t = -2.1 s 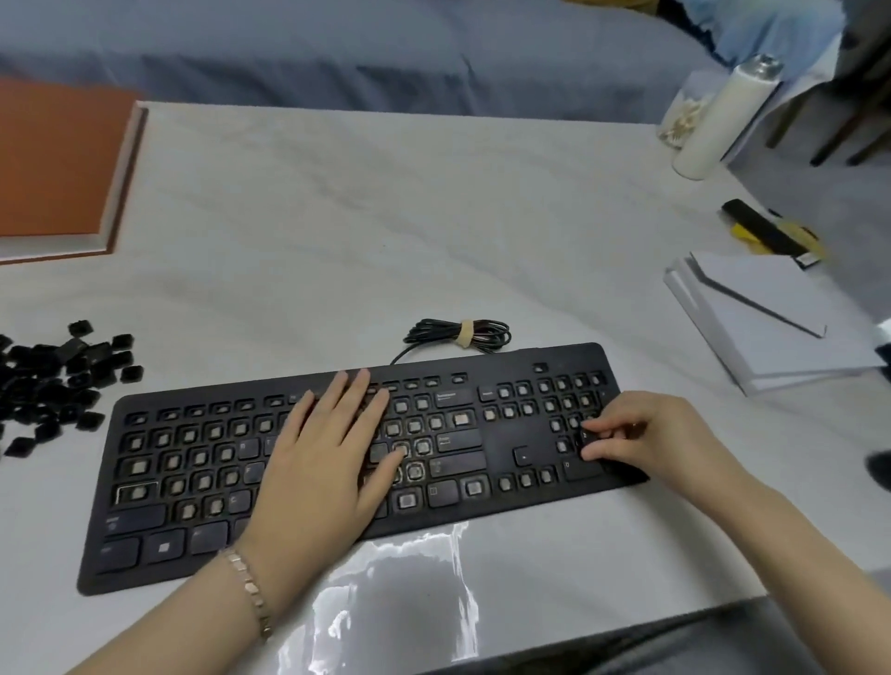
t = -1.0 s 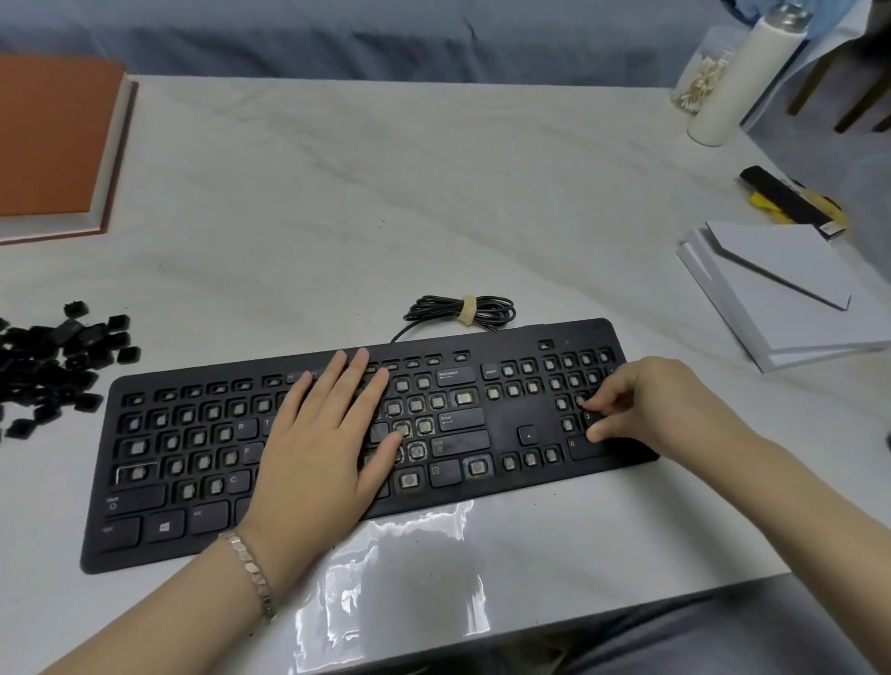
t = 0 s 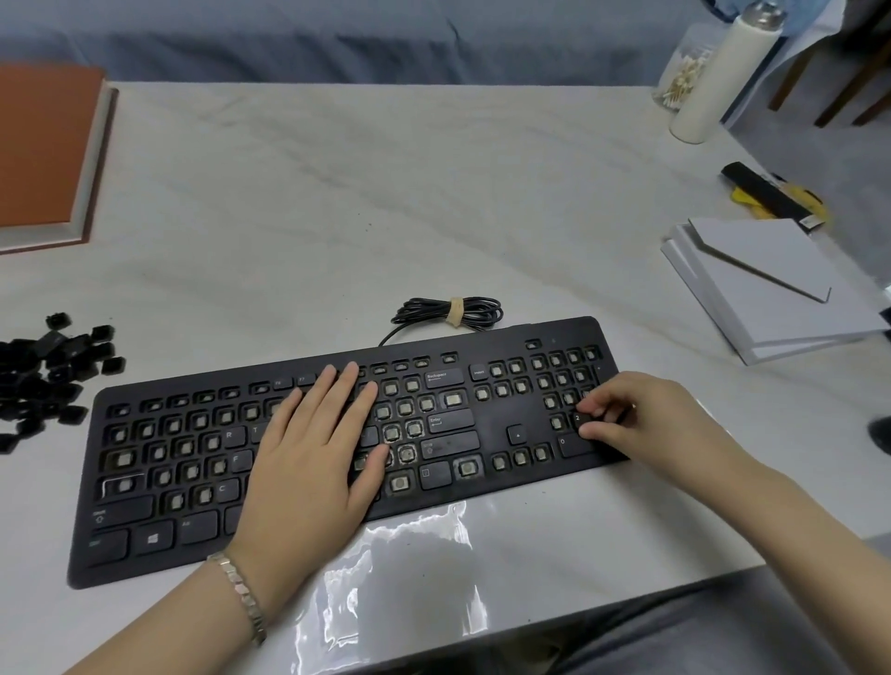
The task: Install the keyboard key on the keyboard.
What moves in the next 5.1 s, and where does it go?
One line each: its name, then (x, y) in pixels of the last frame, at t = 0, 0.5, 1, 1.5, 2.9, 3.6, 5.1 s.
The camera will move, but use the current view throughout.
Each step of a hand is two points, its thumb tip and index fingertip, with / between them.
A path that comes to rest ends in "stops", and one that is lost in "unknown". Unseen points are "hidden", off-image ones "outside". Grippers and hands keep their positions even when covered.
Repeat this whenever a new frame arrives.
black keycap: hidden hidden hidden hidden hidden outside (10, 466)
black keycap: hidden hidden hidden hidden hidden (1, 443) (97, 428)
left hand: (381, 441)/(369, 394) (381, 440)/(369, 392) (381, 441)/(367, 395) (379, 440)/(367, 397) (381, 442)/(370, 397) outside (16, 485)/(49, 433)
right hand: (575, 425)/(572, 411) (577, 424)/(569, 407) (581, 424)/(579, 409) (571, 419)/(569, 403) (570, 439)/(579, 424) (132, 419)/(144, 423) (68, 475)/(110, 421)

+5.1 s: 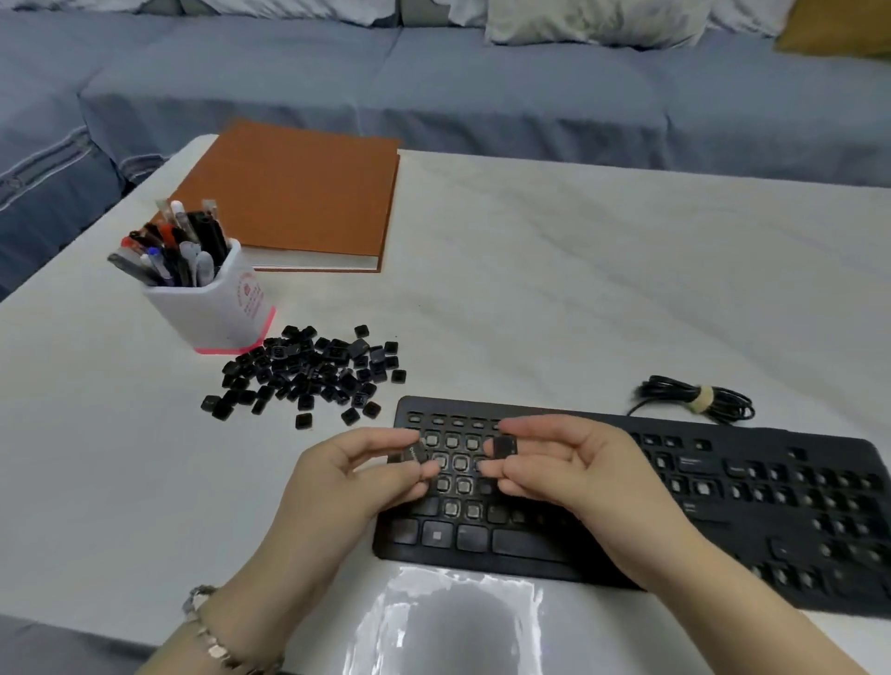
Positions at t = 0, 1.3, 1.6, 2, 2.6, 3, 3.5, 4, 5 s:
black keycap: (415, 454) (567, 503) (562, 505) (562, 506) (558, 493) (597, 502) (796, 505) (791, 472) (778, 472)
black keycap: (503, 447) (655, 496) (644, 505) (645, 503) (644, 504) hidden hidden hidden hidden
left hand: (433, 472)/(426, 433) (575, 519)/(590, 497) (570, 520)/(581, 496) (568, 517)/(580, 494) (564, 507)/(570, 484) (599, 519)/(623, 496) (659, 525)/(649, 461) (656, 512)/(606, 443) (653, 510)/(609, 443)
right hand: (500, 482)/(490, 440) (640, 506)/(634, 475) (627, 514)/(623, 487) (629, 510)/(624, 484) (650, 534)/(640, 491) (623, 497)/(618, 479) (773, 517)/(790, 491) (772, 479)/(774, 458) (777, 507)/(782, 473)

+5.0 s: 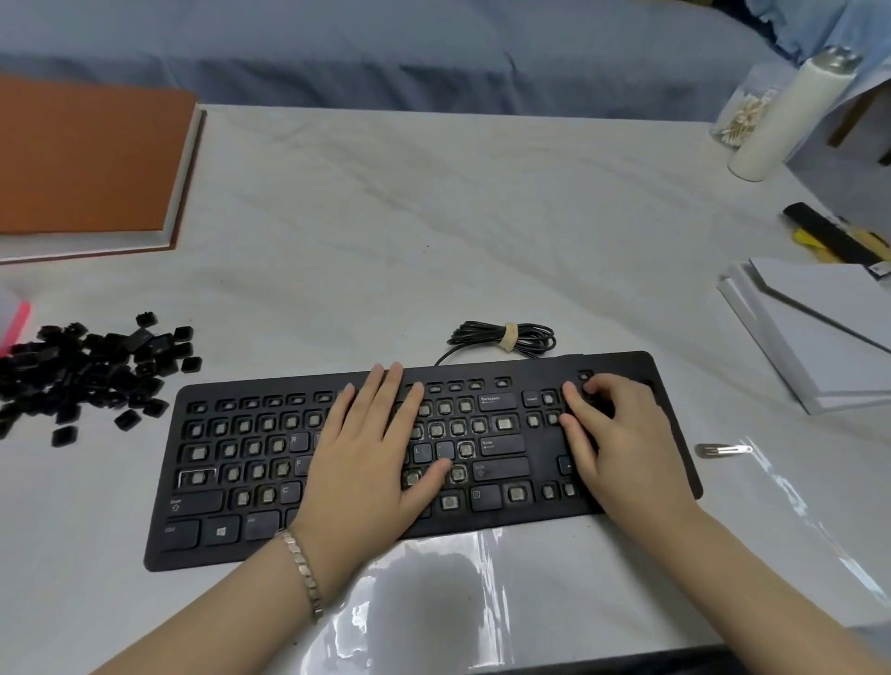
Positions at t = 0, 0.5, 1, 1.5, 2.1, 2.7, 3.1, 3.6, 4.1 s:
black keycap: (127, 419) (103, 421) (11, 431) outside (53, 462) (299, 462) (384, 456) stops
black keycap: (154, 408) (154, 408) (152, 407) (134, 405) (224, 425) (436, 439) (553, 440) (554, 438) (545, 430)
left hand: (447, 454)/(418, 396) (139, 432)/(138, 399) (37, 416)/(55, 416) outside (95, 454)/(132, 436) (311, 458)/(322, 442) (397, 465)/(410, 441) stops
right hand: (571, 427)/(573, 394) (276, 404)/(268, 393) (134, 406)/(141, 388) (112, 406)/(98, 399) (212, 451)/(195, 401) (416, 460)/(409, 423) (527, 460)/(545, 431) (541, 457)/(550, 433) (529, 443)/(531, 417)

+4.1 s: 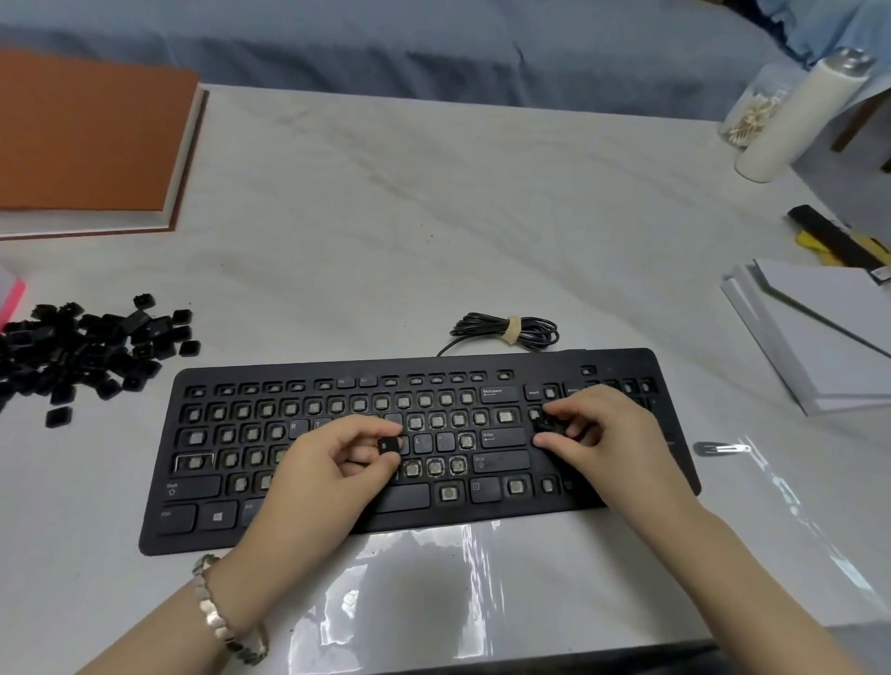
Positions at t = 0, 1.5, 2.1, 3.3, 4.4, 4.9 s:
black keyboard: (423, 443) (423, 443) (423, 443) (429, 445) (387, 458) (393, 454)
black keycap: (388, 445) (388, 445) (387, 445) (612, 424) (593, 420) (588, 421)
black keycap: (546, 425) (560, 407) (556, 409) hidden hidden hidden
left hand: (396, 456)/(408, 435) (395, 458)/(408, 438) (396, 458)/(406, 433) (527, 507)/(509, 361) (457, 550)/(490, 392) (460, 552)/(488, 392)
right hand: (529, 437)/(532, 411) (545, 424)/(547, 391) (551, 423)/(546, 392) (587, 432)/(596, 408) (575, 428)/(571, 406) (579, 427)/(573, 406)

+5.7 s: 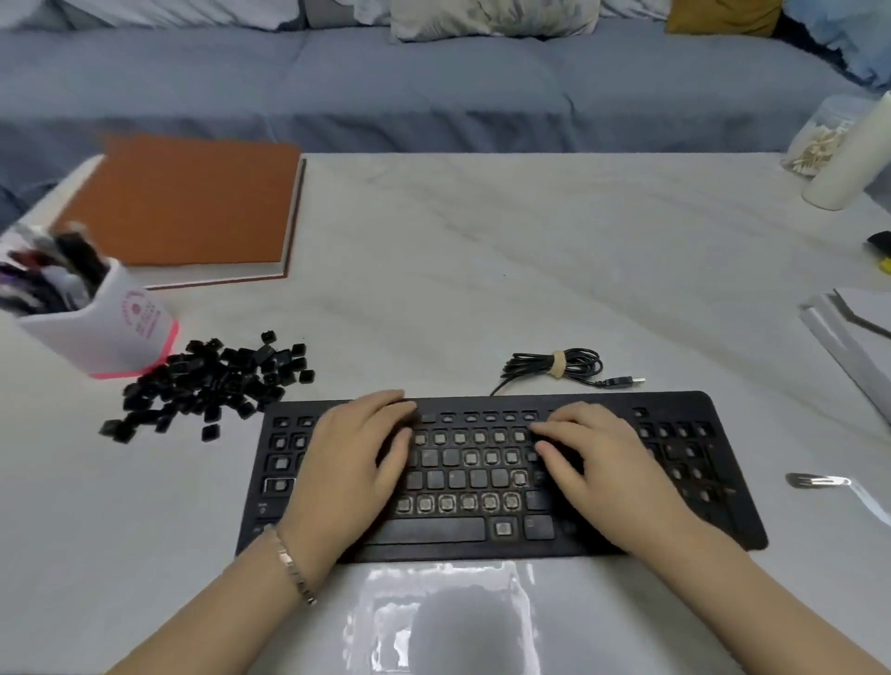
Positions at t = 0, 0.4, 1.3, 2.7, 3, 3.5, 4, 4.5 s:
black keycap: hidden (203, 431) (163, 423) (374, 477) (377, 485) (378, 486) (381, 484) (388, 473)
black keycap: hidden hidden (244, 379) (565, 445) (514, 454) (496, 453) (524, 436) (525, 430)
left hand: (404, 426)/(409, 405) (218, 429)/(215, 413) (138, 424)/(167, 404) (362, 469)/(381, 456) (363, 479)/(385, 468) (365, 482)/(385, 469) (371, 479)/(388, 466) (382, 472)/(394, 455)
right hand: (534, 440)/(523, 423) (318, 406)/(312, 401) (256, 384)/(231, 378) (551, 456)/(556, 437) (500, 466)/(499, 450) (485, 461)/(483, 444) (523, 431)/(523, 430) (516, 441)/(514, 424)

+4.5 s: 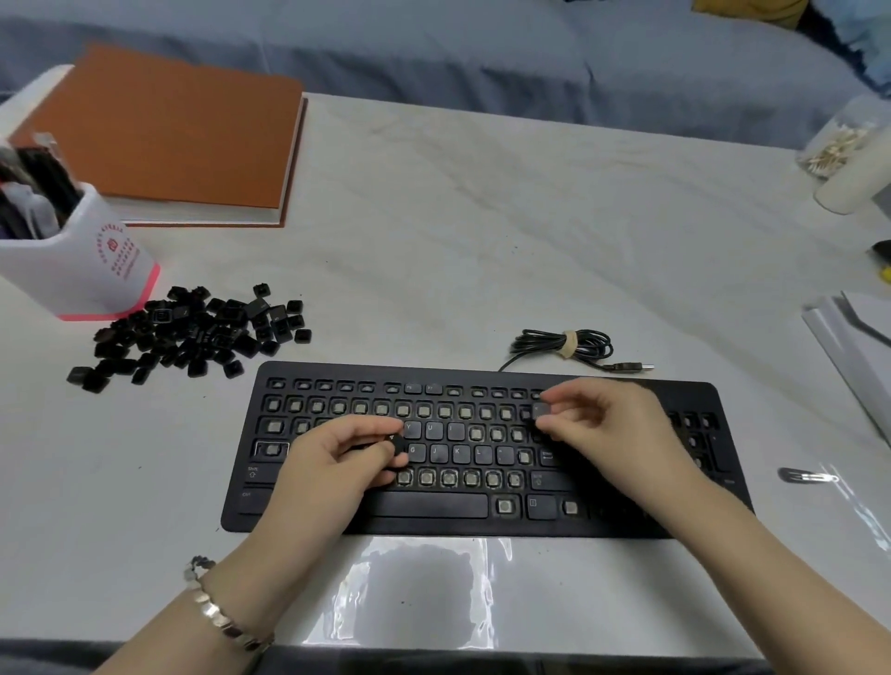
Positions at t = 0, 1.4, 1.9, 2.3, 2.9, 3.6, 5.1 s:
black keycap: (398, 444) (418, 438) (553, 451) (660, 469) (667, 459) (671, 459) hidden
black keycap: (540, 409) (523, 431) hidden hidden hidden hidden hidden
left hand: (390, 443)/(406, 426) (420, 458)/(420, 425) (554, 471)/(573, 445) (546, 450)/(576, 422) (499, 439)/(481, 399) (499, 441)/(480, 399) (497, 439)/(492, 397)
right hand: (529, 420)/(530, 402) (522, 449)/(520, 432) (543, 459)/(551, 441) (647, 473)/(658, 457) (657, 466)/(657, 449) (668, 470)/(672, 447) (635, 467)/(640, 458)

